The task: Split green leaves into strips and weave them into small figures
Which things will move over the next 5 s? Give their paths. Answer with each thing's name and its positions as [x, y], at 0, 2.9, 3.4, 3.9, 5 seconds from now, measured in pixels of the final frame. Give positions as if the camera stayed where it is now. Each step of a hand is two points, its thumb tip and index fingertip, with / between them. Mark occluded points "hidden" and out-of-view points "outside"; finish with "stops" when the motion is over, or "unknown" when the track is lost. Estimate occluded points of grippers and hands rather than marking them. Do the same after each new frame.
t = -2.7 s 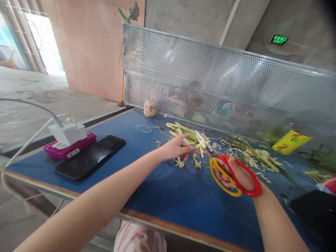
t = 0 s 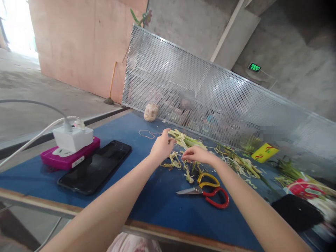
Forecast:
right hand: [184, 156]/[182, 158] [194, 157]/[193, 158] [183, 149]/[184, 147] [210, 154]/[205, 148] [191, 143]/[191, 140]

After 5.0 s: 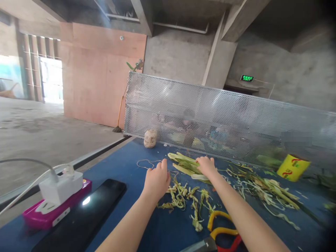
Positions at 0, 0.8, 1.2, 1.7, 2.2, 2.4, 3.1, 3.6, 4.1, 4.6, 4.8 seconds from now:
broad green husk leaf: [193, 165] [201, 156] [201, 158] [190, 152] [200, 175] [195, 173] [195, 173] [195, 173] [195, 173] hidden hidden
broad pale green husk leaf: hidden hidden hidden hidden hidden [185, 160] [184, 148] [194, 143] [192, 140] [184, 162] [183, 168]
left hand: [166, 172]/[166, 161] [166, 172]/[165, 162] [166, 172]/[165, 165] [168, 172]/[168, 164] [168, 173]/[168, 166] [168, 173]/[168, 166] [168, 172]/[169, 166] [168, 171]/[167, 165] [168, 171]/[168, 165] [182, 165]/[173, 156] [180, 163]/[171, 158]
right hand: [197, 167]/[197, 163] [208, 154]/[207, 148] [208, 155]/[207, 150] [196, 148]/[198, 144] [198, 164]/[199, 161] [190, 160]/[191, 157] [187, 148]/[188, 145] [195, 139]/[194, 139] [192, 139]/[195, 138] [197, 175]/[191, 175] [186, 180]/[190, 183]

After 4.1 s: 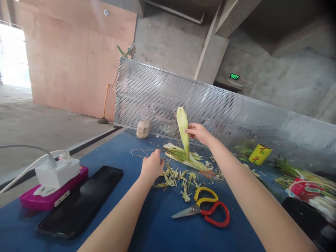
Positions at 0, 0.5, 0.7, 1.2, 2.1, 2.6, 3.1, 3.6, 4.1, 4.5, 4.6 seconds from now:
broad pale green husk leaf: [184, 131] [177, 149] [176, 153] [198, 191] [196, 202] [201, 203] [203, 198] [198, 196] [196, 190] [198, 177] [199, 176]
left hand: [161, 158]/[161, 153] [176, 151]/[168, 144] [174, 149]/[166, 146] [186, 160]/[180, 152] [193, 173]/[183, 158] [192, 170]/[178, 153] [195, 172]/[179, 154] [195, 172]/[176, 155] [194, 171]/[174, 149] [198, 176]/[183, 160] [197, 175]/[184, 161]
right hand: [184, 130]/[186, 129] [187, 159]/[183, 160] [178, 163]/[182, 165] [183, 158]/[184, 163] [187, 166]/[187, 172] [189, 165]/[191, 171] [191, 163]/[191, 169] [191, 165]/[190, 167] [191, 165]/[193, 169] [194, 161]/[194, 165] [195, 160]/[195, 165]

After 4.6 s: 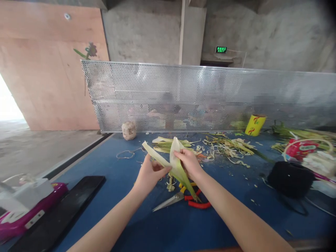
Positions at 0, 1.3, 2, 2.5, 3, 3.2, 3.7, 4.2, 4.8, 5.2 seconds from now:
broad pale green husk leaf: [178, 167] [193, 166] [179, 179] [180, 181] [168, 183] [169, 183] [181, 188] [180, 193] [170, 192] [180, 189]
narrow green leaf strip: hidden [156, 163] [165, 153] [159, 179] [150, 218] [151, 215] [163, 209] stops
left hand: [173, 167]/[162, 155] [151, 155]/[140, 143] [169, 161]/[154, 144] [175, 172]/[158, 149] [167, 160]/[153, 143] [163, 159]/[154, 144] [169, 163]/[157, 146] [169, 165]/[156, 146] [169, 165]/[157, 146] [171, 166]/[160, 147]
right hand: [173, 151]/[175, 156] [188, 146]/[189, 145] [166, 155]/[168, 158] [169, 156]/[169, 157] [171, 152]/[171, 157] [174, 149]/[173, 154] [170, 159]/[172, 161] [167, 163]/[170, 164] [169, 160]/[170, 163] [172, 154]/[174, 156]

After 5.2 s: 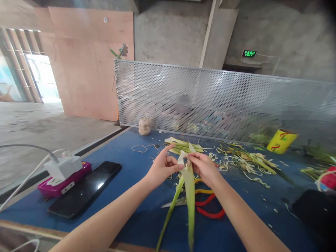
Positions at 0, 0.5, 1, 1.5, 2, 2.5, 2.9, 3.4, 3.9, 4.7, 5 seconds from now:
broad pale green husk leaf: [190, 190] [217, 150] [225, 166] [216, 188] [223, 189] [224, 195] hidden hidden hidden hidden hidden
narrow green leaf strip: [173, 204] [173, 204] [173, 204] [173, 204] [191, 169] [191, 191] [195, 195] [191, 196] [185, 197] stops
narrow pale leaf strip: hidden [163, 145] [164, 172] [213, 194] [216, 192] [217, 195] [219, 200] [217, 200] [215, 197] [216, 201] [216, 204]
left hand: [185, 166]/[175, 145] [170, 148]/[160, 127] [180, 148]/[172, 136] [211, 164]/[201, 150] [184, 174]/[183, 154] [184, 167]/[184, 150] [187, 169]/[180, 148] [187, 168]/[179, 149] [185, 166]/[181, 150] [185, 166]/[180, 147] [184, 166]/[179, 146]
right hand: [187, 155]/[187, 157] [216, 144]/[219, 149] [221, 152]/[224, 153] [206, 156]/[209, 159] [195, 159]/[196, 162] [186, 158]/[189, 165] [185, 165]/[190, 172] [186, 166]/[196, 171] [184, 163]/[191, 170] [186, 163]/[195, 170] [186, 164]/[196, 171]

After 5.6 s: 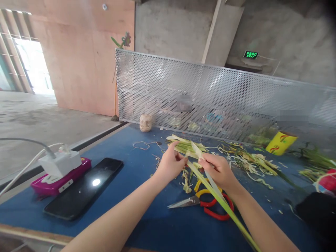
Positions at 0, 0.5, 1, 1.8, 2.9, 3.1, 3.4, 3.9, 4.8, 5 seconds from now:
narrow green leaf strip: [218, 196] [210, 183] [199, 180] [206, 179] [205, 170] [192, 161] [203, 163] [207, 189] [203, 194] [203, 193]
narrow pale leaf strip: [214, 185] [227, 200] [223, 201] [224, 200] [222, 192] [224, 192] [225, 194] [228, 199] [225, 192] [225, 191]
thin pale leaf strip: hidden hidden hidden hidden hidden [216, 159] [235, 156] [234, 182] hidden hidden
left hand: [188, 159]/[181, 143] [188, 152]/[181, 140] [192, 158]/[185, 143] [196, 163]/[182, 135] [206, 167]/[186, 136] [206, 161]/[183, 126] [203, 157]/[190, 135] [205, 171]/[195, 157] [204, 176]/[196, 163] [203, 175]/[195, 162]
right hand: [200, 158]/[208, 170] [193, 161]/[190, 165] [191, 158]/[187, 161] [194, 159]/[193, 162] [202, 150]/[203, 152] [215, 149]/[211, 150] [231, 148]/[229, 144] [222, 170]/[217, 173] [213, 171]/[216, 175] [211, 169]/[218, 172]

